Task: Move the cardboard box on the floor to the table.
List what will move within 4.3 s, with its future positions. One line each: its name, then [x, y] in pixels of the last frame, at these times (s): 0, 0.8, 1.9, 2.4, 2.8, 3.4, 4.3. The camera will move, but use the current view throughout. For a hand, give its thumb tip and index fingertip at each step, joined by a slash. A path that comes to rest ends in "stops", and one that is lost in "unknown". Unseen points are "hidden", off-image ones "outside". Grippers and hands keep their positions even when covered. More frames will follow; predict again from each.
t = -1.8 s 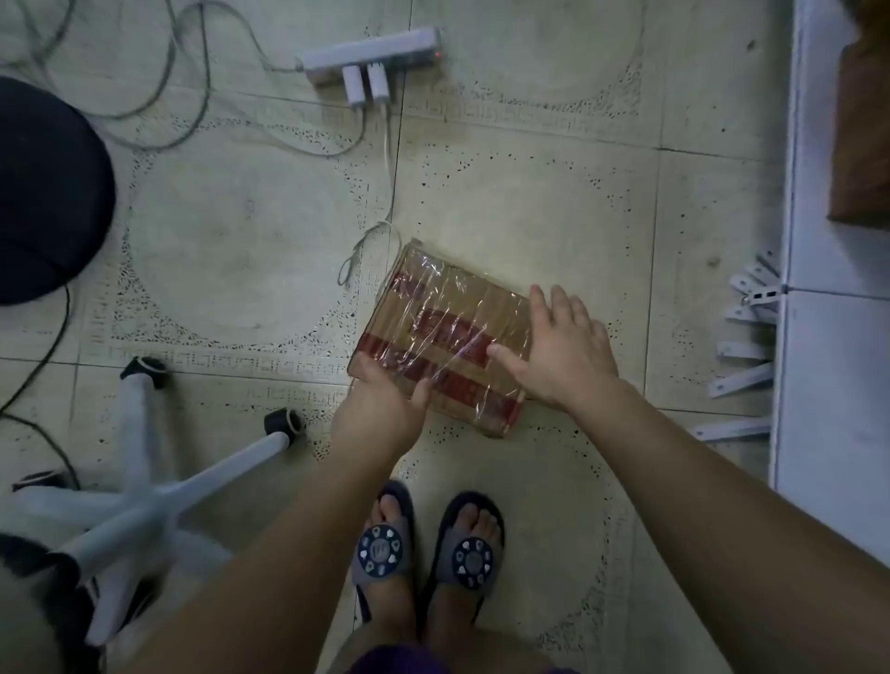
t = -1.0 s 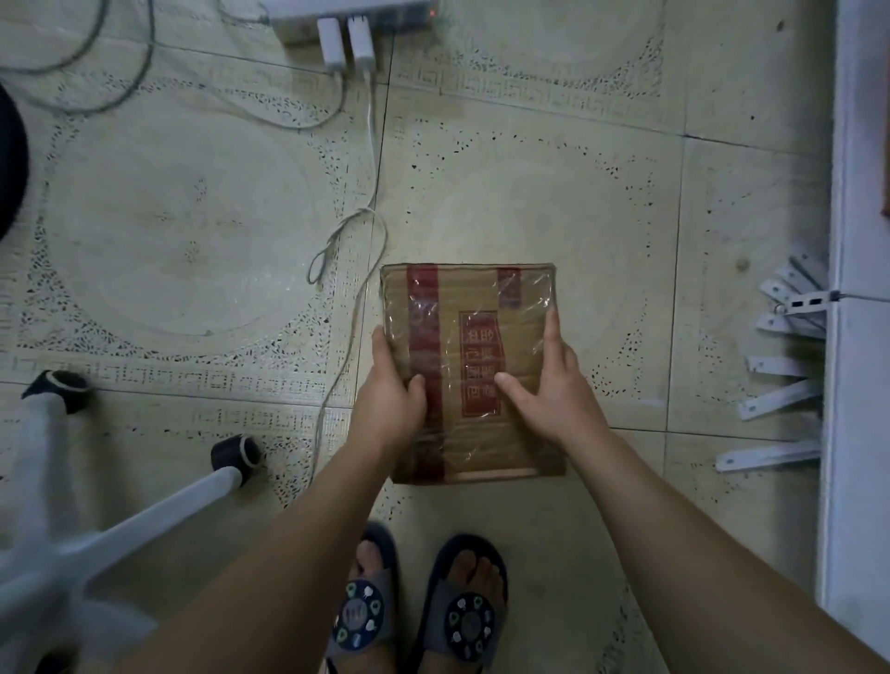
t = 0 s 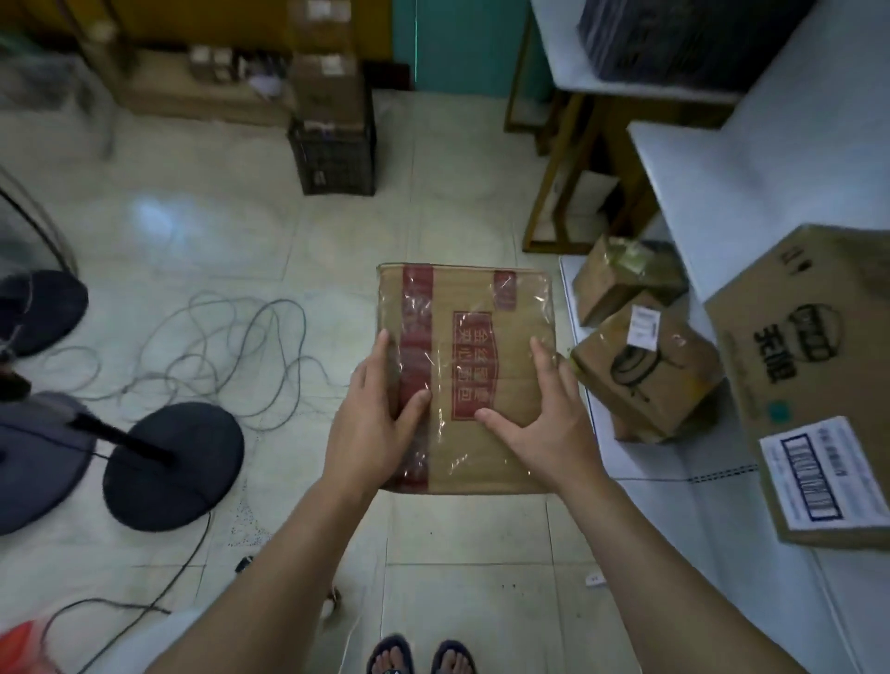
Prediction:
flat cardboard box with red stripes: [467, 378] [563, 82] outside outside outside outside outside
left hand: [425, 391]/[379, 330] [532, 113]/outside outside outside outside outside outside
right hand: [476, 412]/[538, 336] [572, 119]/[661, 38] outside outside outside outside outside

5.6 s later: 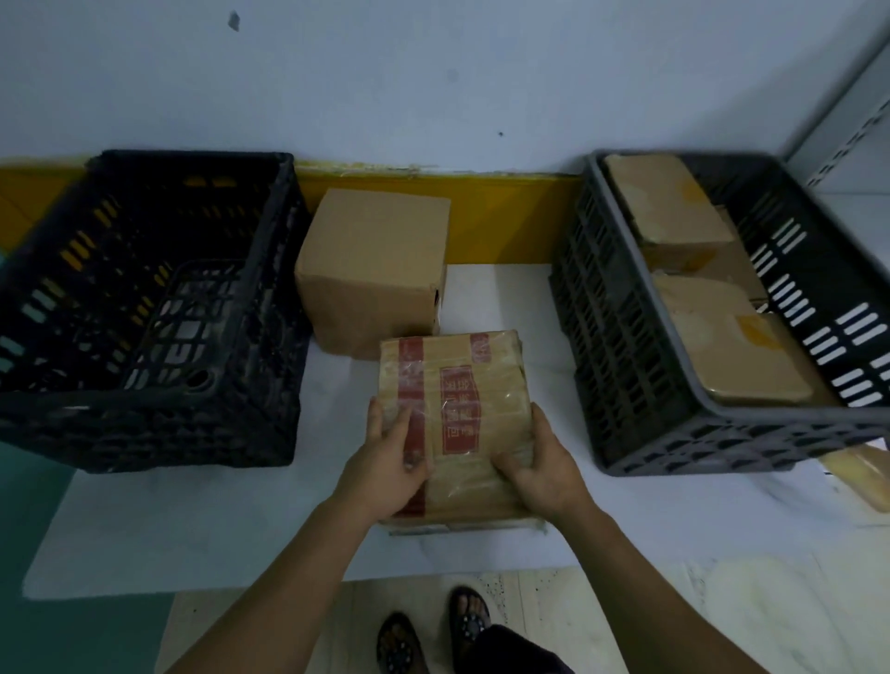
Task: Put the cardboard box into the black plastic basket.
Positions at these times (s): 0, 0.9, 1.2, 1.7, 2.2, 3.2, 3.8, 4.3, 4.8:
flat cardboard box with red stripes: [456, 428] [478, 412] [479, 409] [433, 403] [434, 420] [464, 430] [468, 430] [478, 428] [476, 430]
left hand: [434, 459]/[408, 401] [442, 410]/[444, 398] [448, 406]/[447, 355] [452, 405]/[371, 362] [389, 425]/[382, 418] [404, 443]/[379, 394] [425, 461]/[399, 443] [435, 437]/[408, 376] [420, 452]/[387, 397]
right hand: [490, 452]/[517, 402] [493, 419]/[522, 370] [484, 427]/[521, 375] [460, 439]/[448, 416] [473, 453]/[497, 405] [532, 435]/[573, 421] [528, 414]/[542, 387] [521, 437]/[540, 404] [510, 441]/[555, 405]

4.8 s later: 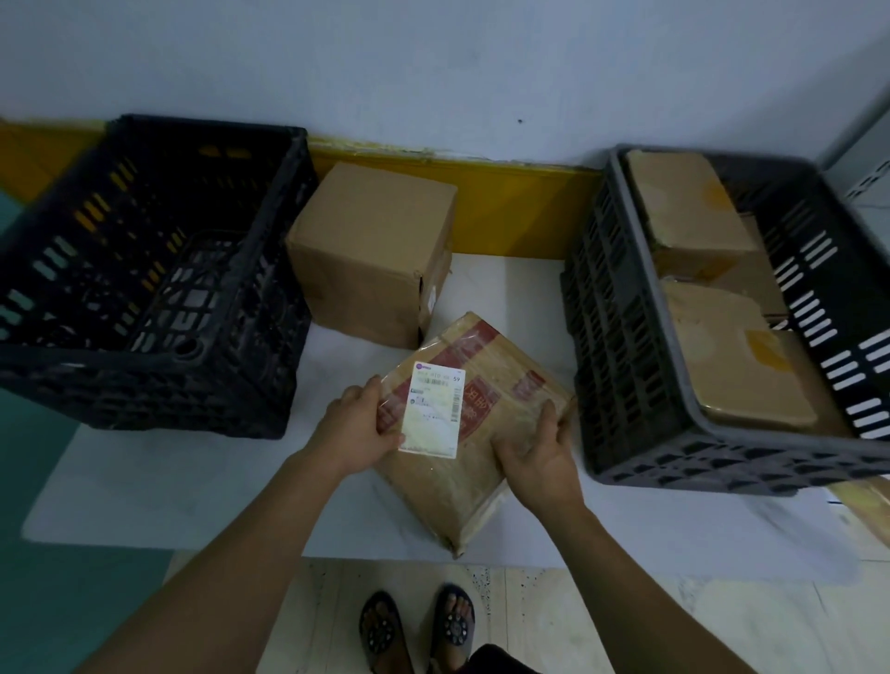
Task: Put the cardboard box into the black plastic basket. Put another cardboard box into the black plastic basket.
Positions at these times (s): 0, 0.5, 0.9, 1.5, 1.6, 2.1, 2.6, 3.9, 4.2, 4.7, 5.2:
flat cardboard box with red stripes: [466, 424] [454, 430] [440, 408] [348, 242] [286, 194] [53, 45] [125, 127] [207, 226] [209, 237] [195, 242] [195, 242]
plain cube-shaped cardboard box: [373, 252] [373, 252] [373, 252] [373, 252] [373, 252] [373, 252] [373, 252] [373, 252] [373, 252] [373, 252] [354, 225]
left hand: [407, 441]/[380, 382] [381, 432]/[340, 390] [387, 414]/[355, 365] [272, 312]/[234, 189] [209, 261]/[148, 124] outside [85, 183]/[64, 111] [178, 275]/[174, 235] [183, 286]/[180, 251] [228, 218]/[220, 178] [349, 247]/[337, 227]
right hand: [498, 438]/[549, 406] [499, 420]/[542, 364] [496, 402]/[530, 361] [463, 281]/[531, 232] [392, 255]/[481, 190] [120, 171]/[206, 61] [156, 206]/[221, 136] [228, 260]/[262, 218] [225, 258]/[261, 215] [275, 216]/[324, 193] [406, 290]/[420, 251]

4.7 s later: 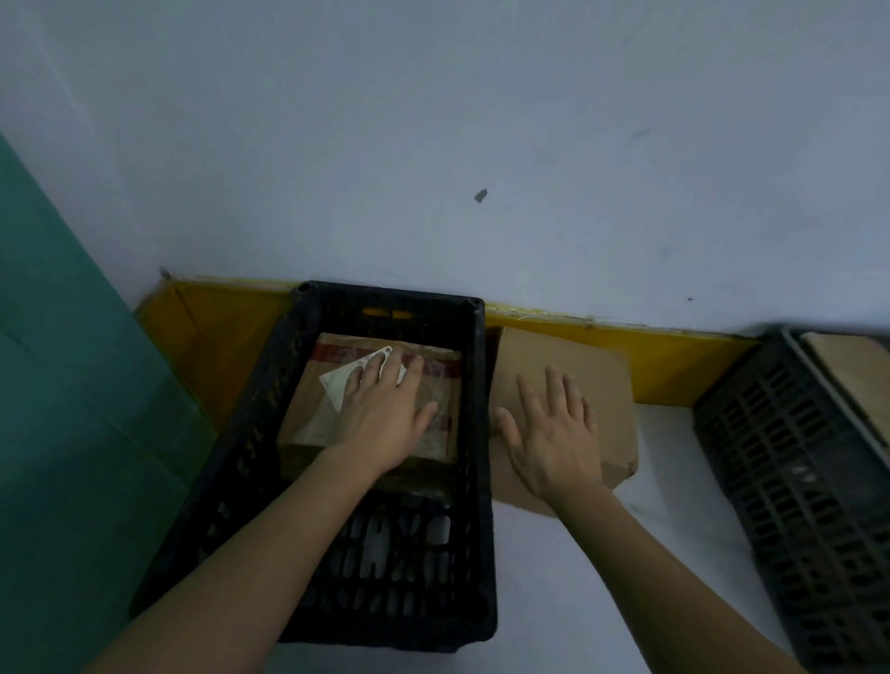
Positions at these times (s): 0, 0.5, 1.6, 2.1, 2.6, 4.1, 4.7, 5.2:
plain cube-shaped cardboard box: [563, 414] [553, 421] [580, 433] [589, 457] [576, 465] [577, 377] [480, 244] [368, 331]
left hand: [433, 402]/[416, 355] [554, 433]/[524, 401] [562, 490]/[533, 471] [580, 433]/[539, 428] [567, 469]/[542, 422] [597, 400]/[560, 358] [463, 274]/[397, 238] [310, 321]/[251, 288]
right hand: [500, 411]/[524, 374] [592, 467]/[600, 423] [662, 510]/[674, 492] [709, 452]/[700, 443] [669, 469]/[680, 447] [711, 422]/[722, 378] [661, 288]/[688, 219] [422, 390]/[451, 311]

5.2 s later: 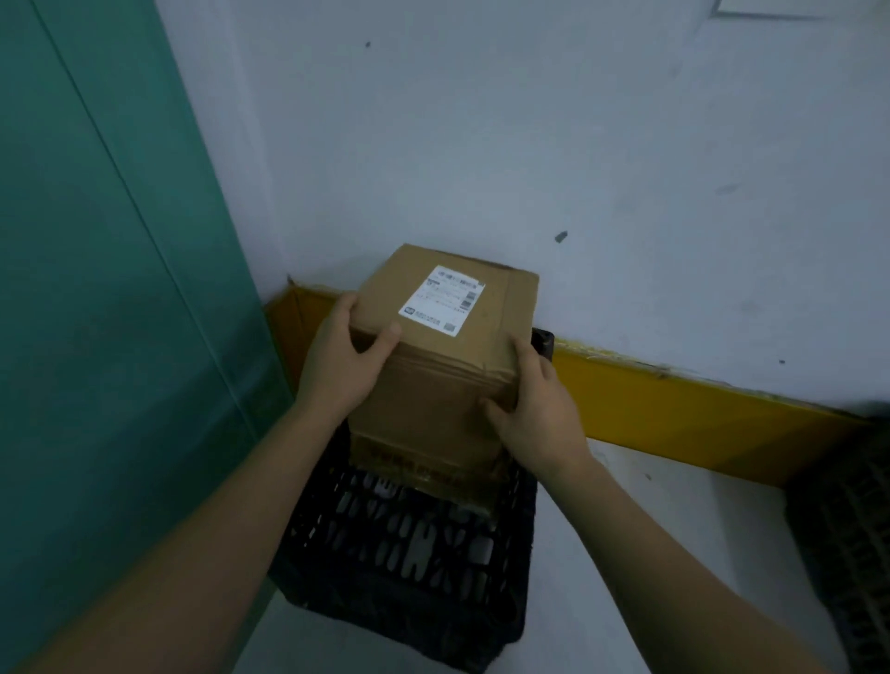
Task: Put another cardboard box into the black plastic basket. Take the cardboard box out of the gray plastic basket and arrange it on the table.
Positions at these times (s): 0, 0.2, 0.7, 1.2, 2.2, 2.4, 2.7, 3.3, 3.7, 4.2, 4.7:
left hand: [397, 324]/[356, 293] [394, 339]/[354, 306] [401, 336]/[377, 307] [505, 362]/[479, 313] outside outside outside outside outside outside outside
right hand: [482, 400]/[518, 333] [468, 400]/[502, 334] [467, 394]/[507, 336] [561, 427]/[599, 381] outside outside outside outside outside outside outside

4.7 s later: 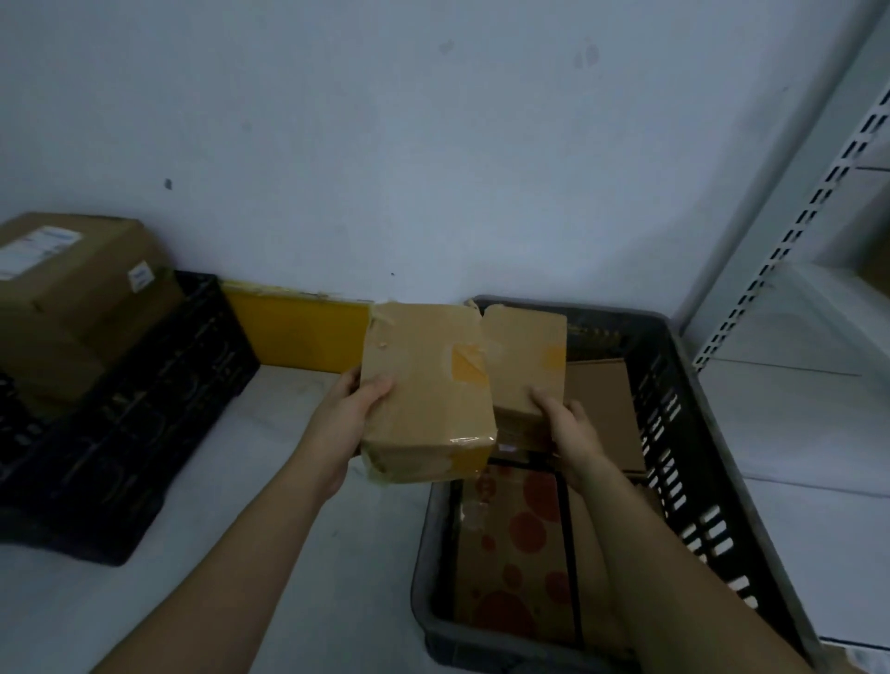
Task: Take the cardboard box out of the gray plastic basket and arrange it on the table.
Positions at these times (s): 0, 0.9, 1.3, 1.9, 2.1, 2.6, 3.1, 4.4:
small cardboard box with yellow tape: [427, 389] [228, 378] [213, 397] [263, 395] [271, 399] [267, 389] [259, 396] [259, 396]
small cardboard box with yellow tape: [523, 368] [329, 336] [311, 388] [329, 385] [336, 387] stops
left hand: [389, 378]/[385, 367] [192, 374]/[205, 359] [186, 388]/[201, 374] [251, 409]/[245, 371] [255, 415]/[254, 379] [271, 399]/[267, 373] [347, 380]/[349, 345] [497, 478]/[477, 420]
right hand: [531, 390]/[547, 405] [360, 364]/[355, 356] [316, 406]/[359, 385] [306, 420]/[362, 384] [317, 429]/[365, 388] [323, 422]/[367, 388] [356, 401]/[404, 372] [515, 493]/[530, 469]

